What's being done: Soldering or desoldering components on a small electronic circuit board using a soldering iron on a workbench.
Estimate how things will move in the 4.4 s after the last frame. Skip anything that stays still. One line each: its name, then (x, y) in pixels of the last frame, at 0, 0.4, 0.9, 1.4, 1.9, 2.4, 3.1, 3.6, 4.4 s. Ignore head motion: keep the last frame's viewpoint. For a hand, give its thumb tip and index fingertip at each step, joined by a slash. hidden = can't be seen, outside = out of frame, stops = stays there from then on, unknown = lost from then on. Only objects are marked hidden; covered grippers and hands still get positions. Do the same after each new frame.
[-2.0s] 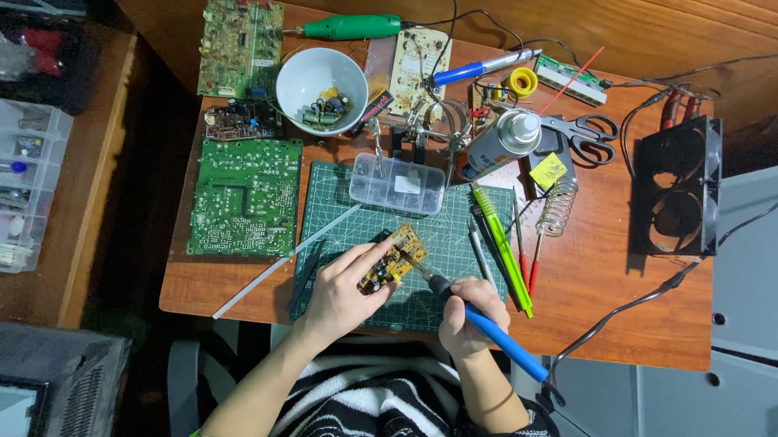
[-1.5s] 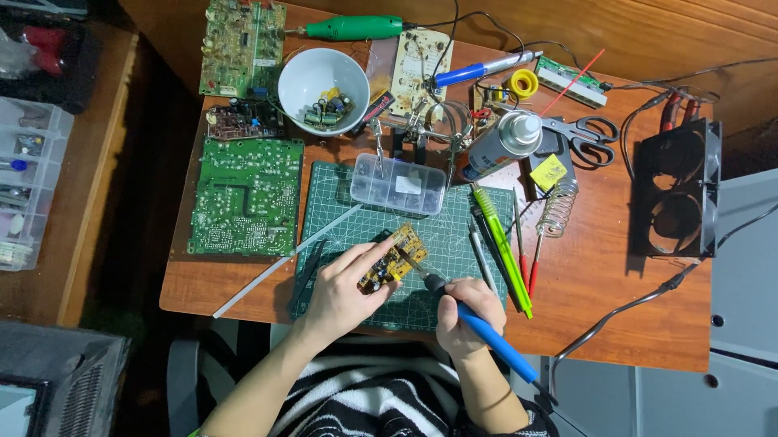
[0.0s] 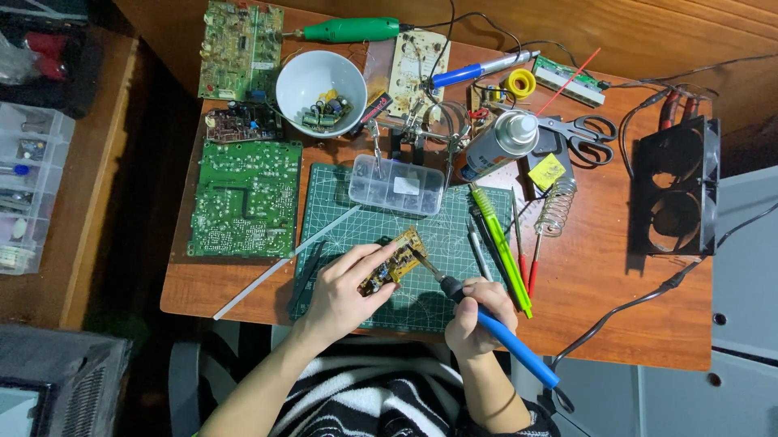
soldering iron with blue handle and black collar: (486, 320) (481, 315) (489, 319) (485, 323) (475, 325) (474, 328) (475, 333) (482, 328) (481, 322)
right hand: (471, 296)/(468, 298) (464, 286)/(461, 292) (475, 294)/(469, 296) (468, 299)/(468, 301) (457, 303)/(458, 303) (456, 310)/(461, 305) (458, 313)/(460, 308) (463, 309)/(465, 305) (462, 299)/(460, 298)

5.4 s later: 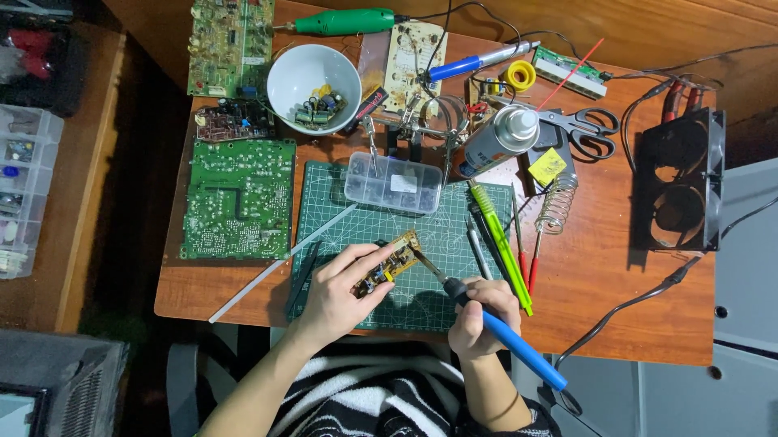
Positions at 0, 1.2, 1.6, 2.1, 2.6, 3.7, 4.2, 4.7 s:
right hand: (478, 300)/(474, 299) (469, 288)/(466, 290) (471, 288)/(467, 294) (468, 289)/(464, 298) (468, 294)/(465, 298) stops

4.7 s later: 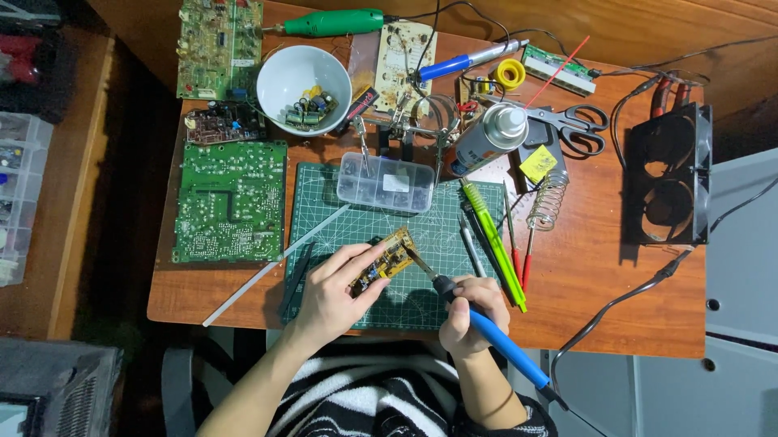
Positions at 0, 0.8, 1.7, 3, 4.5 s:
soldering iron with blue handle and black collar: (477, 318) (476, 317) (481, 316) (477, 309) (515, 317)
left hand: (384, 280)/(385, 248) (384, 279)/(385, 249) (384, 281)/(385, 249) (385, 280)/(386, 247) (382, 295)/(380, 221)
right hand: (463, 294)/(460, 297) (462, 295)/(459, 297) (469, 292)/(464, 293) (460, 283)/(462, 292) (512, 312)/(515, 292)

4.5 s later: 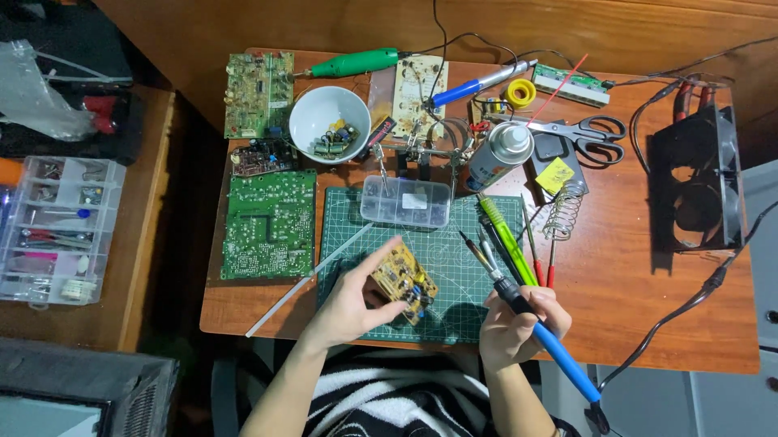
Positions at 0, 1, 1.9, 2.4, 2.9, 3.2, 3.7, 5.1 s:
small yellow circuit board: (405, 282) (415, 264) stops
soldering iron with blue handle and black collar: (535, 325) (510, 334) (499, 340) (497, 340) (495, 341) (499, 338) (506, 336) (489, 338)
left hand: (405, 306)/(401, 237) (409, 293)/(401, 264) (412, 289)/(400, 263) (414, 290)/(402, 262) (412, 287)/(400, 259) (410, 288)/(402, 261) (407, 289)/(387, 243) (403, 287)/(384, 238)
right hand: (531, 320)/(534, 301) (494, 319)/(489, 315) (485, 329)/(479, 320) (484, 330)/(477, 322) (481, 330)/(475, 321) (485, 325)/(480, 319) (492, 321)/(486, 316) (473, 324)/(470, 318)

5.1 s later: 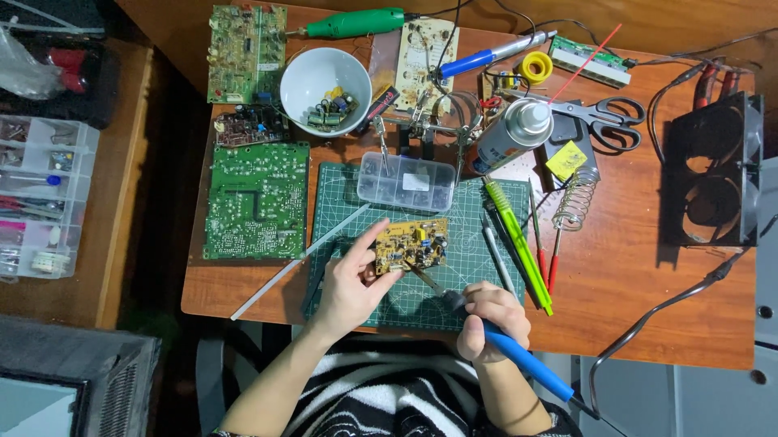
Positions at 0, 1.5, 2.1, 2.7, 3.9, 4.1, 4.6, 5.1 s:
small yellow circuit board: (411, 246) (410, 249) (411, 247) (411, 248) (397, 257) (396, 249) stops
soldering iron with blue handle and black collar: (490, 331) (484, 329) (484, 327) (493, 330) (517, 327) (507, 325) (491, 316) (483, 317)
left hand: (399, 273)/(382, 221) (395, 273)/(386, 228) (396, 273)/(386, 228) (396, 271)/(382, 224) (386, 259)/(374, 223) (400, 273)/(373, 218) stops
right hand: (474, 316)/(471, 309) (470, 316)/(467, 306) (468, 314)/(467, 304) (478, 313)/(476, 307) (509, 319)/(503, 304) (497, 313)/(493, 300) (477, 298)/(477, 291) (464, 298)/(464, 291)

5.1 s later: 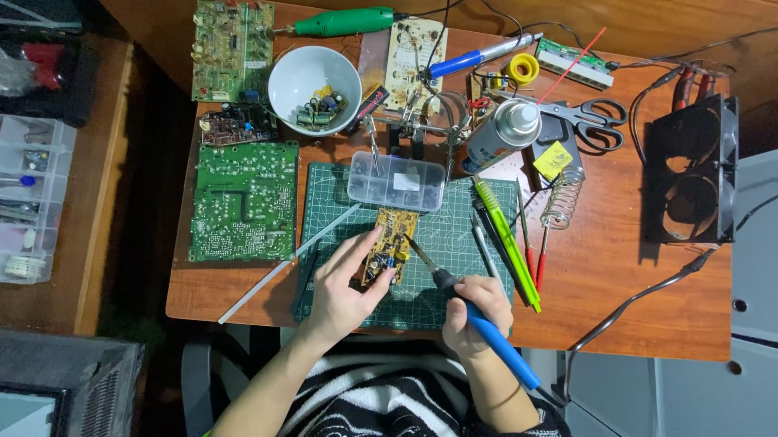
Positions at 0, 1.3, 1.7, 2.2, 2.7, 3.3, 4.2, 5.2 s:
soldering iron with blue handle and black collar: (474, 316) (470, 317) (471, 318) (489, 326) (478, 320) (475, 315) (476, 316) (482, 315)
left hand: (390, 268)/(380, 225) (390, 267)/(382, 227) (389, 267)/(381, 227) (381, 270)/(383, 232) (383, 273)/(388, 237) stops
right hand: (455, 297)/(455, 290) (452, 297)/(452, 289) (453, 298)/(453, 290) (473, 305)/(468, 302) (460, 297)/(457, 297) (458, 295)/(456, 294) (461, 295)/(457, 297) (463, 289)/(460, 296)

